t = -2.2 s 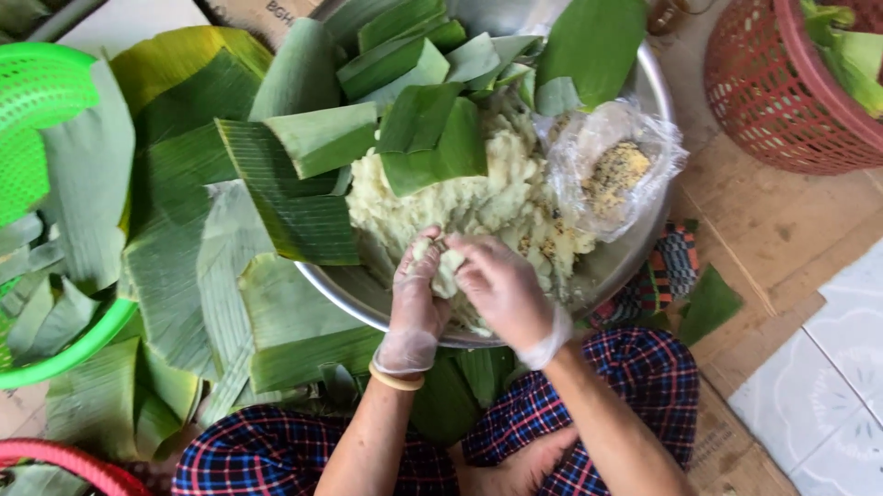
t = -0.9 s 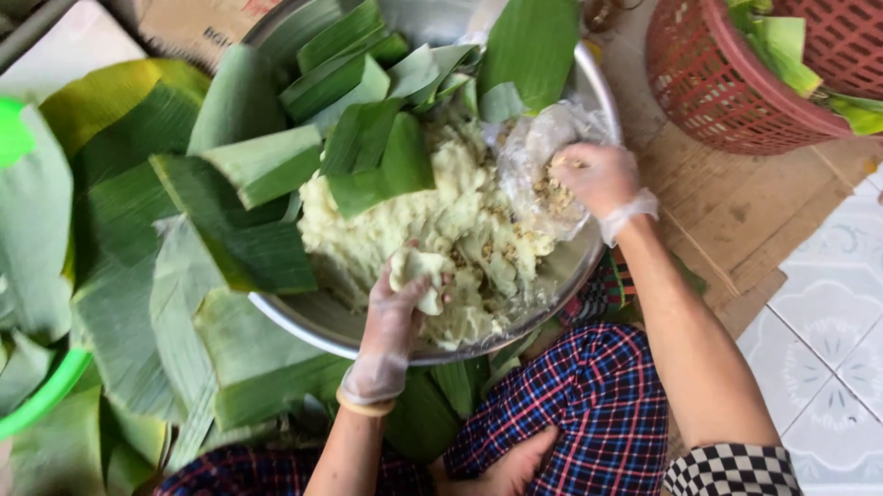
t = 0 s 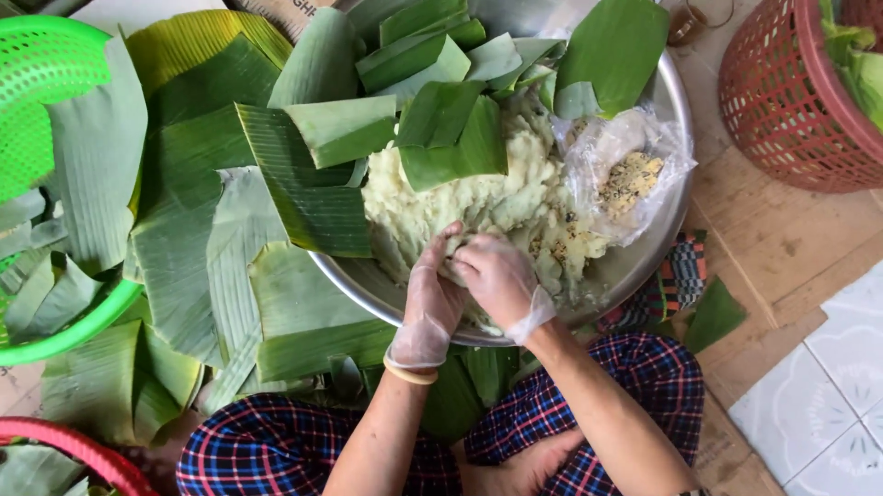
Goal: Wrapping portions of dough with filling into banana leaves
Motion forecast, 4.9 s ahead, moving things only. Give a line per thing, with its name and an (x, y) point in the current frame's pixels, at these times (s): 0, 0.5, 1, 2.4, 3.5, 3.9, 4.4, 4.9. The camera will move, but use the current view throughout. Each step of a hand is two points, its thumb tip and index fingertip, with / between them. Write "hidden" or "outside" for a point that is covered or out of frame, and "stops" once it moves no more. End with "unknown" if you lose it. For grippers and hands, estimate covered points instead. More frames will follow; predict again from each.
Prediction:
pale dough portion: (453, 259) (488, 259) (473, 270) (509, 196) (486, 174) (472, 233) (432, 265) (477, 294)
banana leaf wrapper: (451, 135) (451, 135) (451, 135) (445, 136) (439, 154) (444, 224) (439, 238) (478, 265)
left hand: (435, 240)/(453, 226) (470, 235)/(455, 202) (462, 240)/(464, 224) (462, 233)/(471, 201) (430, 183)/(411, 174) (439, 232)/(448, 229) (404, 240)/(439, 242) (428, 244)/(444, 242)
right hand: (455, 263)/(454, 258) (500, 254)/(483, 214) (470, 280)/(465, 273) (515, 184)/(504, 159) (485, 164)/(479, 127) (469, 234)/(464, 191) (470, 327)/(431, 279) (464, 276)/(460, 260)

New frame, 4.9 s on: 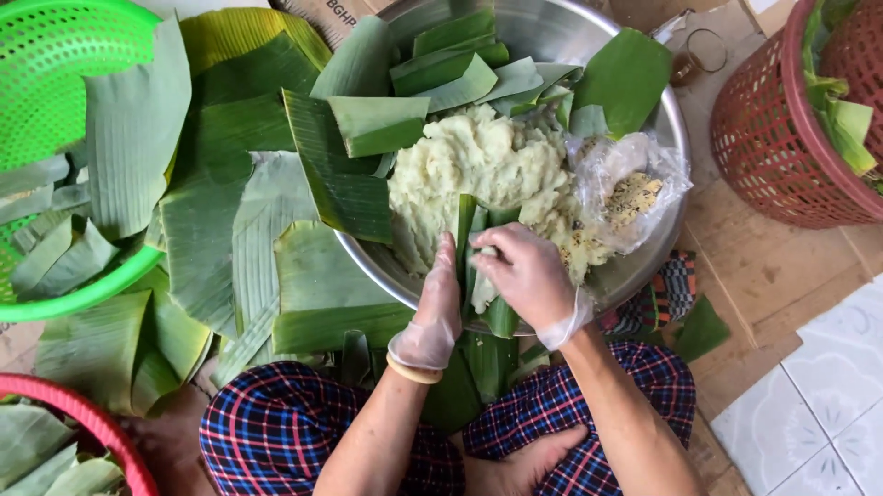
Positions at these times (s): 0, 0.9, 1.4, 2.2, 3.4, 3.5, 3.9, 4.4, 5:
pale dough portion: (484, 280) (471, 260) (445, 252) hidden hidden hidden hidden hidden hidden
banana leaf wrapper: (486, 255) (478, 245) (461, 247) (460, 249) (445, 263) (448, 263) (452, 268) (444, 255) (439, 256)
left hand: (445, 227)/(455, 232) (444, 223)/(459, 239) (416, 206)/(445, 214) (479, 246)/(460, 228) (445, 231)/(454, 238) (460, 229)/(458, 230) (452, 236)/(443, 229) (448, 237)/(447, 229) (446, 225)/(445, 207)
right hand: (475, 261)/(474, 245) (474, 285)/(473, 265) (504, 283)/(494, 243) (483, 265)/(477, 256) (458, 288)/(461, 276) (462, 282)/(459, 280) (489, 268)/(485, 250) (457, 288)/(461, 268) (455, 269)/(442, 263)

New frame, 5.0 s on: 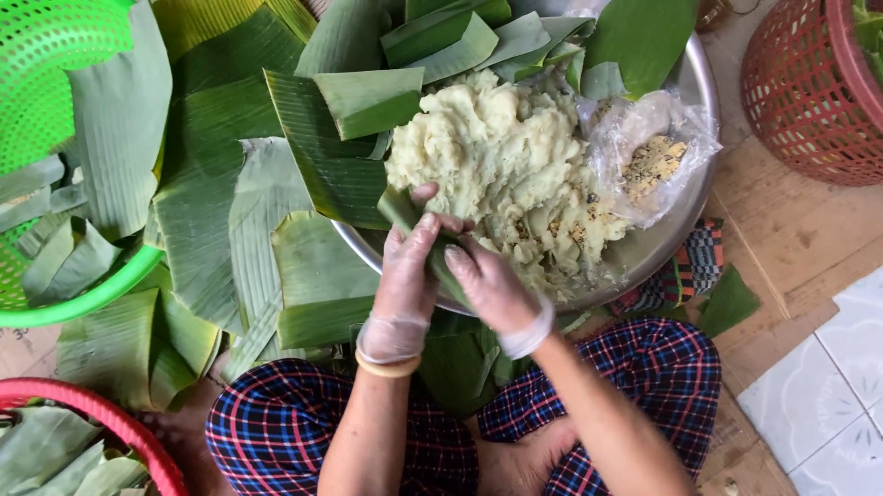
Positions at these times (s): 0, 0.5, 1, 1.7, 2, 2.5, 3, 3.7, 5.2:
banana leaf wrapper: (430, 245) (437, 259) (430, 253) (77, 463) hidden hidden hidden hidden hidden
pale dough portion: hidden hidden hidden hidden hidden (501, 280) (518, 258) (471, 226) (468, 236)
left hand: (434, 212)/(434, 192) (444, 223)/(448, 211) (435, 222)/(442, 242) outside/(34, 467) (101, 443)/(37, 423) (441, 220)/(450, 204) (463, 200)/(469, 184) (454, 205)/(468, 190) (452, 202)/(464, 190)
right hand: (448, 258)/(436, 251) (447, 260)/(444, 259) (441, 262)/(434, 261) (472, 293)/(469, 267) (471, 274)/(482, 287) (500, 303)/(503, 298) (521, 234)/(516, 234) (479, 245)/(474, 212) (476, 245)/(470, 214)

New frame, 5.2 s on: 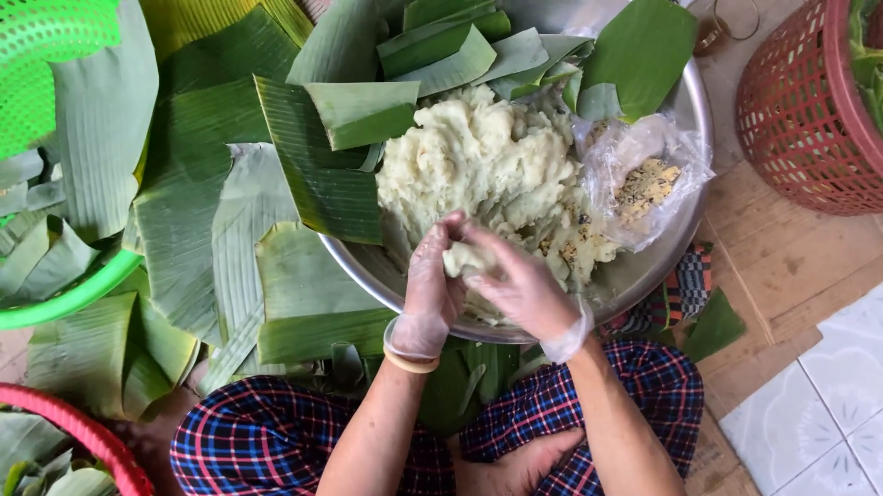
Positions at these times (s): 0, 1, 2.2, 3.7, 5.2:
pale dough portion: (466, 260) (441, 252) (461, 251) (464, 246) (464, 279)
left hand: (452, 225)/(464, 213) (427, 227)/(433, 231) (487, 246)/(469, 223) (441, 238)/(468, 226) (440, 233)/(459, 249)
right hand: (474, 270)/(469, 238) (580, 226)/(571, 224) (624, 201)/(617, 200) (465, 259)/(471, 223) (474, 287)/(468, 270)

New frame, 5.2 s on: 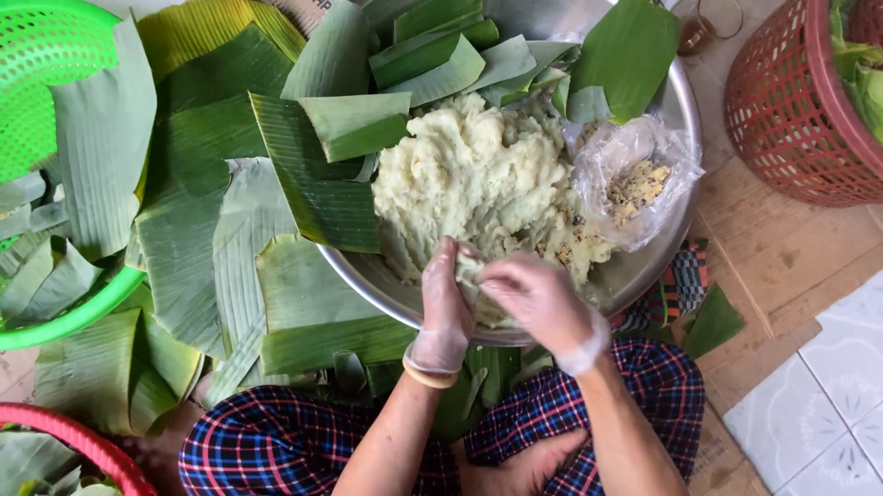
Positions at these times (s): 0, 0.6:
pale dough portion: (472, 280) (503, 275)
left hand: (448, 235)/(467, 250) (472, 238)/(489, 206)
right hand: (481, 288)/(476, 272) (509, 297)/(496, 245)

